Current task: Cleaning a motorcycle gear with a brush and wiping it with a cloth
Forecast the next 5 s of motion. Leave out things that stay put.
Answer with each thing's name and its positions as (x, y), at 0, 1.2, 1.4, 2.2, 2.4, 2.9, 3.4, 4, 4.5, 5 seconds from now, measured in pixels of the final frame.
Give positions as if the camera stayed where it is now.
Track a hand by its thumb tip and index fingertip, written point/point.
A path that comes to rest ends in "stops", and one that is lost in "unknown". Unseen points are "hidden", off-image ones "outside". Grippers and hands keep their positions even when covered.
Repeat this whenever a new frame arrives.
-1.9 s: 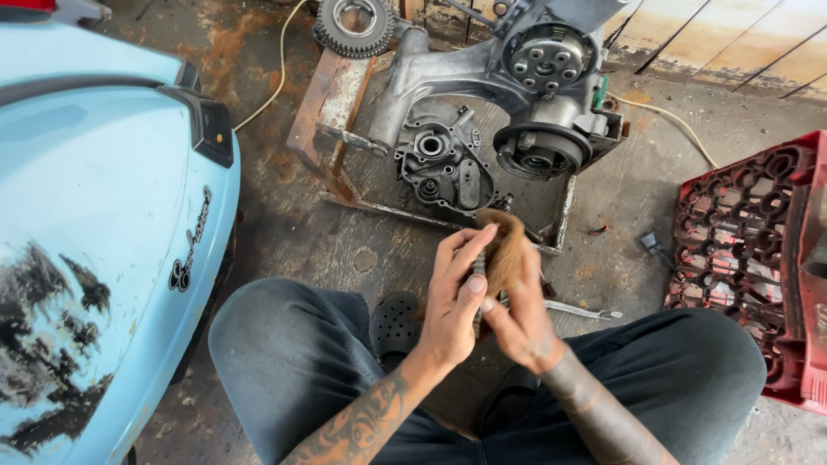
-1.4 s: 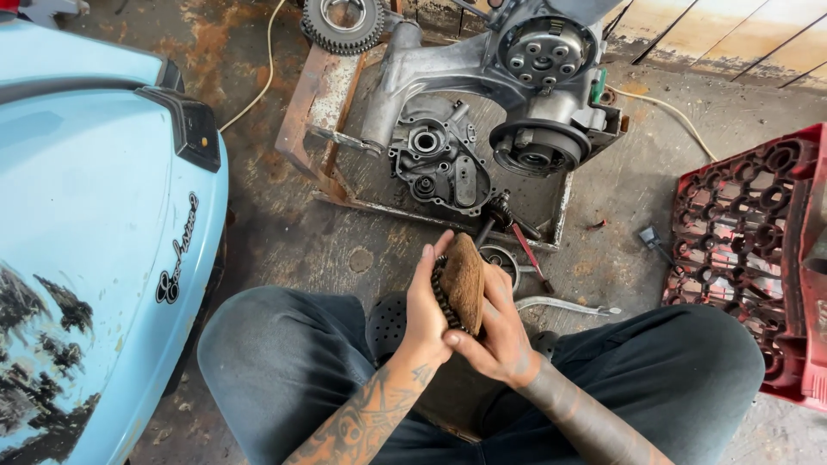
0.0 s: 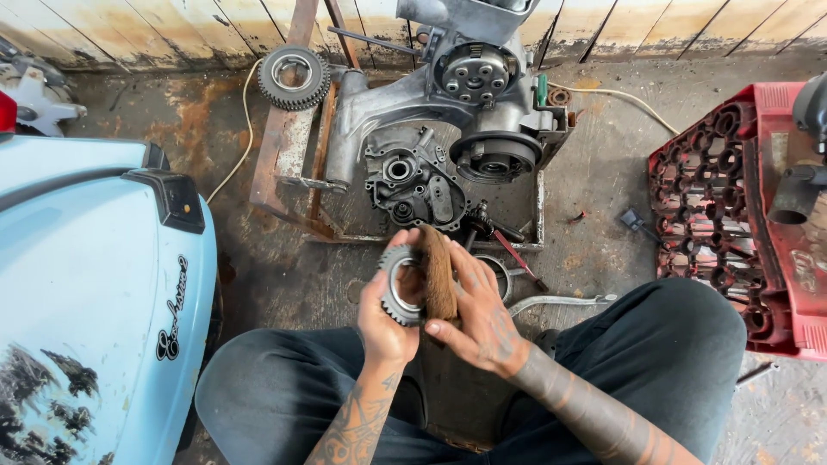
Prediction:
toothed steel ring gear: (407, 284) (384, 277) (397, 275) (402, 274) (399, 273) (422, 282) (417, 274) (436, 278) (387, 275) (394, 279)
brown cloth rag: (438, 274) (415, 308) (420, 308) (427, 295) (432, 295) (448, 311) (446, 306) (452, 308) (493, 279) (449, 321)
left hand: (381, 274)/(401, 234) (348, 272)/(377, 234) (360, 268)/(397, 234) (385, 261)/(399, 232) (388, 266)/(396, 227) (410, 285)/(431, 243) (412, 276)/(425, 238) (430, 275)/(449, 238) (334, 259)/(383, 218) (381, 299)/(408, 232)
right hand: (423, 328)/(426, 261) (415, 400)/(397, 313) (422, 404)/(399, 306) (407, 331)/(414, 274) (411, 330)/(414, 283) (425, 336)/(431, 299) (427, 328)/(421, 297) (418, 322)/(429, 306) (512, 280)/(504, 256) (441, 333)/(432, 313)

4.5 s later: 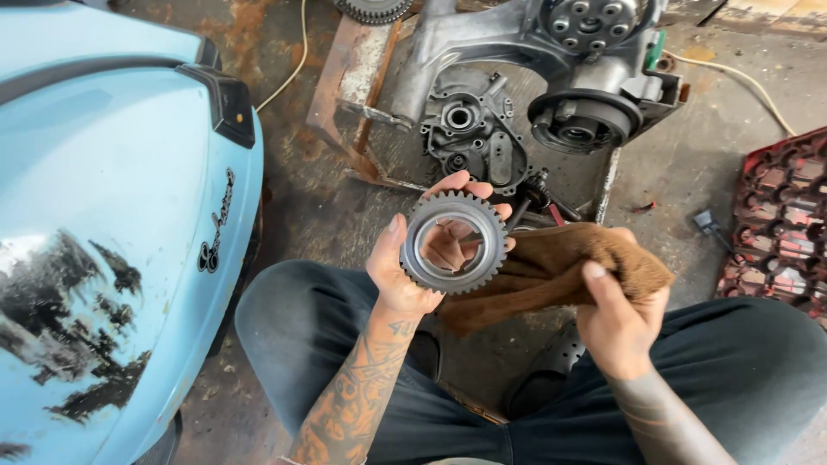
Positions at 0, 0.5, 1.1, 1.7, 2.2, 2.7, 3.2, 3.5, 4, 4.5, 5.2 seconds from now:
toothed steel ring gear: (454, 243) (471, 252) (489, 249) (478, 243) (496, 254) (492, 250) (501, 257) (495, 259) (492, 250) (496, 245) (481, 244)
brown cloth rag: (569, 269) (510, 305) (516, 292) (554, 274) (510, 294) (516, 279) (508, 281) (504, 292) (526, 262) (524, 261) (516, 269)
left hand: (399, 214)/(461, 177) (454, 272)/(494, 200) (500, 277)/(517, 212) (444, 228)/(493, 183) (492, 266)/(521, 208) (462, 227)/(513, 198) (484, 235)/(527, 208) (480, 233)/(518, 210) (466, 228)/(508, 198) (489, 237)/(512, 197) (464, 232)/(492, 188)
right hand: (593, 274)/(589, 246) (497, 316)/(493, 293) (493, 306)/(484, 288) (550, 275)/(534, 263) (491, 310)/(480, 280) (509, 300)/(501, 278) (521, 301)/(499, 242) (514, 311)/(485, 264) (530, 282)/(506, 233) (522, 279)/(508, 230) (521, 290)/(505, 244)

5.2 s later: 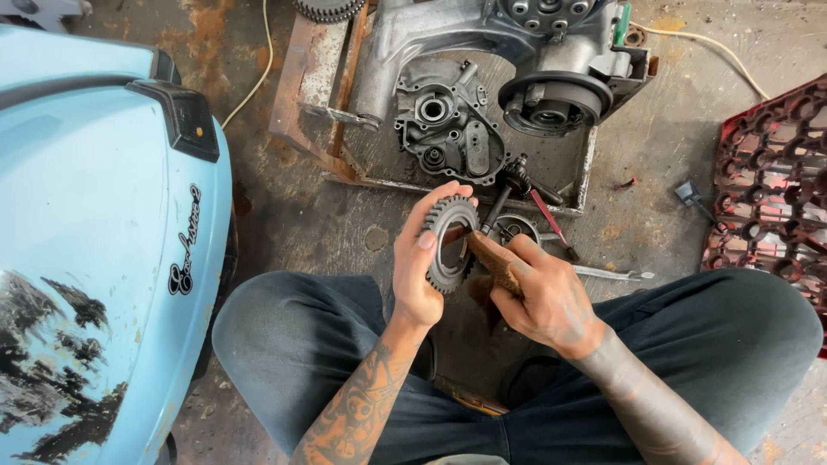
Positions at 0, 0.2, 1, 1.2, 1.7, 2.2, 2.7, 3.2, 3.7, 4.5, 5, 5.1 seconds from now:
toothed steel ring gear: (450, 244) (447, 244) (452, 237) (454, 236) (451, 241) (443, 235) (444, 241) (454, 244) (469, 243) (455, 251) (441, 246) (438, 250)
brown cloth rag: (492, 265) (487, 267) (477, 277) (518, 246) (494, 296) (501, 274) (483, 291) (487, 265) (487, 293) (508, 261) (483, 300) (492, 293)
left hand: (430, 234)/(457, 185) (433, 231)/(457, 185) (443, 248)/(462, 187) (454, 253)/(470, 189) (440, 249)/(465, 186) (418, 226)/(449, 176) (432, 248)/(455, 186) (454, 270)/(472, 198) (469, 265)/(485, 209) (444, 250)/(474, 195) (430, 252)/(446, 189) (423, 267)/(439, 193)
right hand: (499, 285)/(478, 240) (493, 288)/(472, 238) (489, 301)/(456, 250) (499, 277)/(466, 232) (499, 284)/(473, 248) (491, 293)/(465, 272) (482, 301)/(454, 295) (499, 276)/(471, 236) (485, 299)/(466, 292) (504, 275)/(474, 244) (483, 301)/(462, 289) (498, 303)/(477, 290)

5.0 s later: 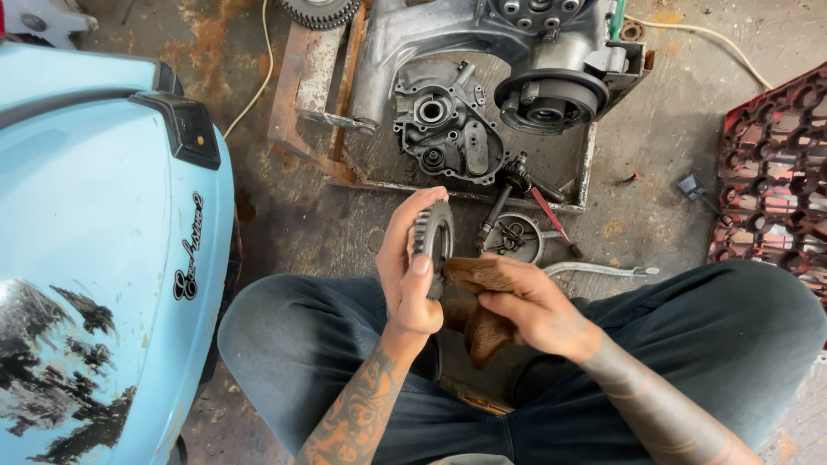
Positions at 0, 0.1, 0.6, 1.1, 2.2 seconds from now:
toothed steel ring gear: (433, 245) (429, 250) (435, 267) (440, 271) (437, 264)
brown cloth rag: (481, 297) (489, 290) (476, 284) (479, 277) (521, 296)
left hand: (421, 252)/(436, 189) (414, 267)/(428, 193) (443, 307)/(444, 233) (450, 305)/(453, 233) (437, 310)/(444, 226)
right hand: (481, 299)/(460, 288) (496, 300)/(474, 288) (478, 328)/(448, 272) (486, 317)/(457, 285) (535, 282)/(506, 261)

